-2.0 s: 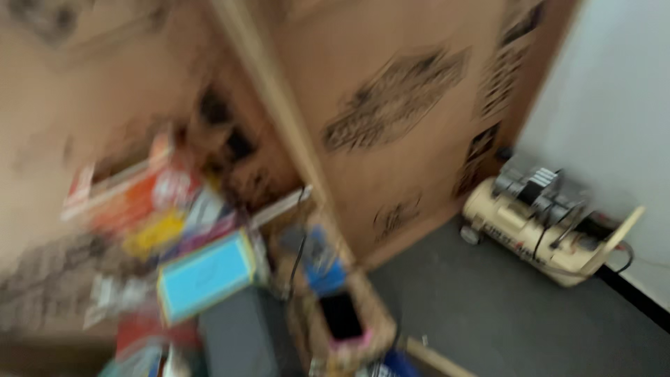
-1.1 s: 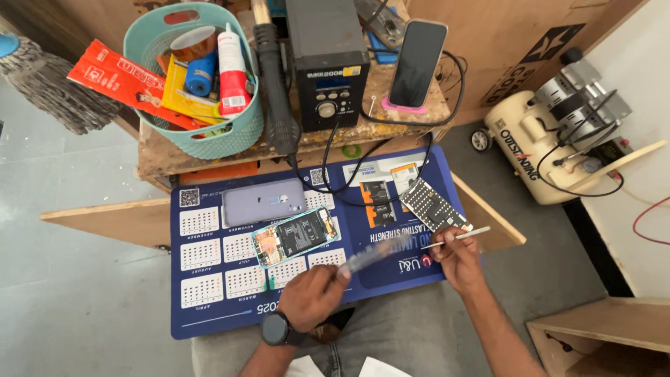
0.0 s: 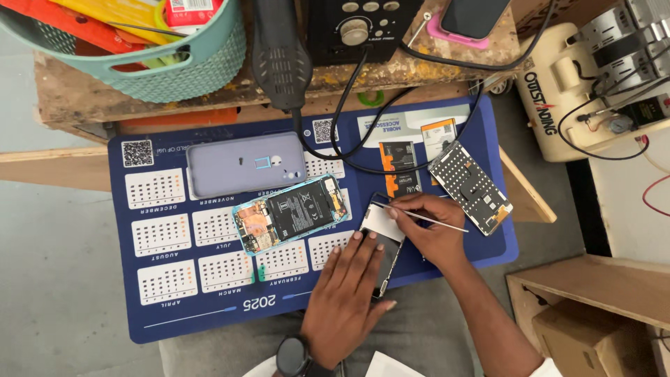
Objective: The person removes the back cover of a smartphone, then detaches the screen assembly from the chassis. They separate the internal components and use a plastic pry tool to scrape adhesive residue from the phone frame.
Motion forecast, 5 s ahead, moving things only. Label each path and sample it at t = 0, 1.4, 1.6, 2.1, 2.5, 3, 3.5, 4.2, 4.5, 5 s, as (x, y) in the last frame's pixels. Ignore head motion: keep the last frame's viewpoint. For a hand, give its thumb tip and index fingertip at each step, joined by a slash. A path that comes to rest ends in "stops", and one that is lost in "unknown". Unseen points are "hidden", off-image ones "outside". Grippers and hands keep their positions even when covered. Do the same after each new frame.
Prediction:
black and silver phone frame: (376, 245) (378, 248) (378, 248) (377, 248) (379, 242) (389, 244) (387, 246) (396, 241) (398, 238) (419, 252)
thin silver scraping tool: (422, 217) (421, 217) (419, 223) (415, 226) (406, 236) (410, 236) (411, 248) (449, 240) (465, 236) (428, 249)
left hand: (393, 303)/(374, 246) (397, 315)/(373, 247) (398, 317)/(374, 248) (398, 317)/(374, 248) (407, 302)/(383, 251) (382, 295)/(386, 248) (384, 303)/(383, 252) (424, 299)/(403, 244) (401, 301)/(409, 244) (414, 311)/(403, 243)
right hand: (395, 212)/(396, 207) (394, 208)/(395, 203) (392, 208)/(393, 203) (390, 206)/(393, 202) (381, 215)/(385, 213) (387, 215)/(389, 209) (382, 224)/(382, 217) (410, 233)/(408, 221) (438, 226)/(433, 214) (422, 247)/(424, 239)

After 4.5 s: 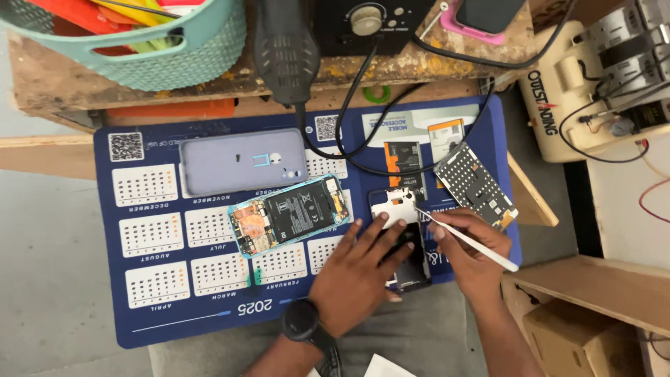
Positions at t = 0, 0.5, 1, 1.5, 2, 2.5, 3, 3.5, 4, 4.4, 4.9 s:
black and silver phone frame: (398, 240) (419, 254) stops
thin silver scraping tool: (467, 240) (428, 252) (422, 257) (419, 259) (417, 259) (418, 257) (420, 255) (420, 255) (414, 261) stops
left hand: (399, 304)/(410, 246) (412, 314)/(403, 245) (409, 312)/(399, 248) (403, 305)/(394, 251) stops
right hand: (440, 229)/(435, 216) (422, 249)/(426, 242) (415, 256)/(417, 250) (417, 254)/(420, 252) (414, 257)/(415, 251) (414, 256)/(415, 249) (415, 254)/(418, 251) (413, 254)/(417, 251) (412, 256)/(415, 251) (411, 255)/(413, 255) (409, 251)/(410, 253)

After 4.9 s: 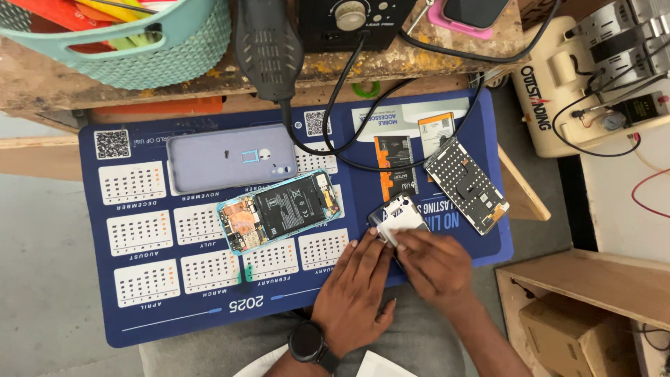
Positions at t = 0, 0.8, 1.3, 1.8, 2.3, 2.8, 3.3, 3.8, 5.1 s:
left hand: (393, 302)/(386, 247) (381, 298)/(382, 248) stops

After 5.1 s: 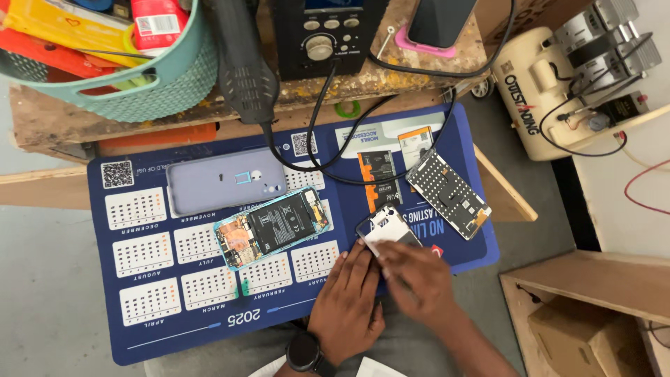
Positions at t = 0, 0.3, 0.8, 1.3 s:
thin silver scraping tool: (392, 267) (418, 252) (445, 229) (488, 78)
left hand: (379, 308)/(374, 259) (381, 306)/(375, 259) (387, 301)/(381, 251) (388, 287)/(367, 228)
right hand: (391, 264)/(388, 256) (408, 251)/(407, 242) (447, 226)/(447, 204) (462, 73)/(454, 54)

